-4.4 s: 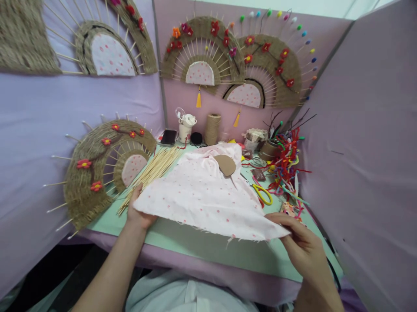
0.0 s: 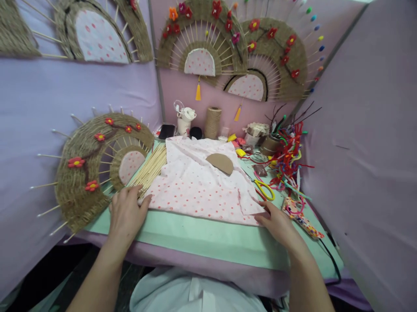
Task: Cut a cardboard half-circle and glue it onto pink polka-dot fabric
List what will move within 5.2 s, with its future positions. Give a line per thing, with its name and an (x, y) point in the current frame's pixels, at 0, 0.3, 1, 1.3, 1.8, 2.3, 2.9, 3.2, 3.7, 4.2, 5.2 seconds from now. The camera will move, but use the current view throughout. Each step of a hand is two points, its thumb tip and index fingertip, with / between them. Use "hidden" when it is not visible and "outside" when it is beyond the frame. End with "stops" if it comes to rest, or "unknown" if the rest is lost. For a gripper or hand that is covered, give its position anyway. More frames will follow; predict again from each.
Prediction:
pink polka-dot fabric: (199, 182) (201, 181) (197, 180) (195, 186) (191, 185) (191, 180) stops
small cardboard half-circle: (221, 163) (221, 163) (221, 163) (221, 163) (221, 163) (221, 163) (223, 166) (217, 164) (241, 211) (251, 211) (246, 211)
red and yellow scissors: (261, 187) (261, 187) (261, 187) (261, 187) (261, 187) (256, 183) (270, 180) stops
left hand: (150, 195)/(144, 188) (160, 213)/(154, 206) (149, 190)/(148, 182) (144, 208)/(139, 203) (198, 211)/(200, 208) (205, 199)/(204, 195) (205, 199)/(204, 191) (204, 199)/(204, 190) (205, 199)/(205, 189) (216, 204)/(219, 194) (230, 221)/(234, 204)
right hand: (258, 214)/(257, 204) (267, 205)/(261, 205) (260, 199)/(260, 204) (255, 212)/(258, 214) (254, 202)/(253, 207) (255, 188)/(259, 184) (227, 169)/(234, 166) (224, 167)/(228, 165) (251, 210)/(253, 215) (258, 207)/(255, 211) (254, 229)/(255, 209)

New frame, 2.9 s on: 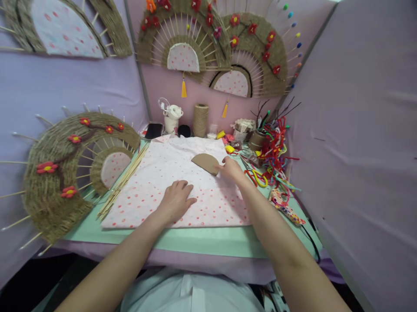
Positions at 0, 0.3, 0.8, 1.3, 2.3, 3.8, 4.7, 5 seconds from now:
pink polka-dot fabric: (179, 178) (179, 178) (179, 178) (179, 178) (179, 178) (179, 178) (194, 175) (197, 169)
small cardboard half-circle: (207, 163) (203, 162) (223, 206) (233, 205) (231, 206) (229, 203) stops
left hand: (194, 197)/(193, 189) (193, 197)/(193, 188) (194, 197)/(194, 187) (203, 201)/(206, 191) (219, 216)/(223, 199) (172, 183)/(169, 178) (171, 156)/(171, 155) (177, 150)/(176, 147)
right hand: (216, 166)/(223, 163) (212, 164)/(217, 162) (238, 204)/(241, 208) (245, 200)/(243, 205) (243, 222)/(243, 203) (248, 196)/(247, 198) (232, 167)/(233, 167) (231, 160)/(234, 159)

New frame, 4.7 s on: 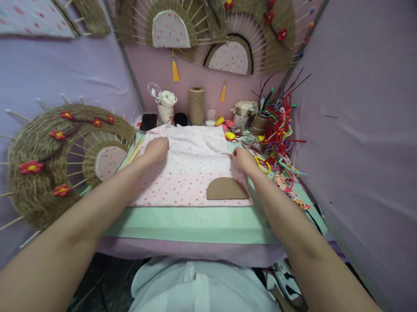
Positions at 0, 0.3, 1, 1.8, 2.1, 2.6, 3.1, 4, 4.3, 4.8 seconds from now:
pink polka-dot fabric: (192, 166) (195, 159) (188, 161) (189, 160) (188, 161) (186, 163) (187, 164) (187, 161) (185, 163) (184, 174)
small cardboard half-circle: (227, 189) (227, 189) (227, 189) (249, 152) (247, 157) stops
left hand: (166, 147)/(167, 147) (172, 141)/(172, 138) (136, 174)/(130, 173) (135, 176)/(128, 172) (132, 176)/(126, 174) (125, 181)/(123, 174) (129, 180)/(127, 176) (137, 167)/(136, 166) (107, 193)/(112, 190) (115, 207)/(113, 210)
right hand: (232, 156)/(233, 156) (231, 148)/(234, 146) (242, 171)/(242, 171) (257, 151)/(259, 150) (247, 179)/(250, 184) (246, 184)/(250, 188) (244, 184)/(247, 184) (239, 164)/(241, 165) (262, 184)/(261, 184) (254, 199)/(255, 205)

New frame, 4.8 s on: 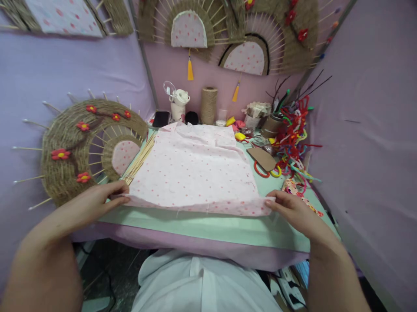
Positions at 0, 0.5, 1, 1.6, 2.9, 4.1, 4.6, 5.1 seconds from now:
pink polka-dot fabric: (195, 170) (198, 166) (199, 162) (200, 162) (199, 162) (196, 161) stops
left hand: (130, 196)/(127, 200) (146, 173)/(144, 173) (149, 165)/(147, 165) (152, 165)/(151, 165) (165, 166)/(165, 164) (203, 208)/(200, 185) (174, 202)/(158, 181) (226, 219)/(221, 188)
right hand: (264, 200)/(265, 206) (257, 182)/(258, 186) (253, 177)/(254, 180) (252, 177)/(253, 179) (234, 173)/(233, 170) (199, 215)/(205, 188) (236, 217)/(247, 193) (257, 162)/(264, 155)

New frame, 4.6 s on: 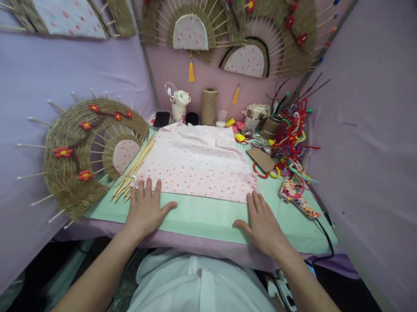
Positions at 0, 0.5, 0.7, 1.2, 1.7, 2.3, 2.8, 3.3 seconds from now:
small cardboard half-circle: (261, 159) (255, 155) (256, 155) (230, 184) (232, 185) (233, 186) (233, 186) (237, 186)
left hand: (173, 201)/(158, 180) (224, 219)/(219, 188) (225, 222)/(219, 192) (225, 221)/(219, 194) (223, 220)/(218, 197) (223, 220)/(218, 196) (223, 219)/(218, 195) (223, 218)/(219, 189)
right hand: (234, 217)/(246, 194) (256, 163)/(263, 156) (259, 161)/(261, 159) (239, 198)/(230, 186) (244, 197)/(237, 187) (251, 196)/(242, 189) (251, 196)/(242, 189) (265, 197)/(258, 183)

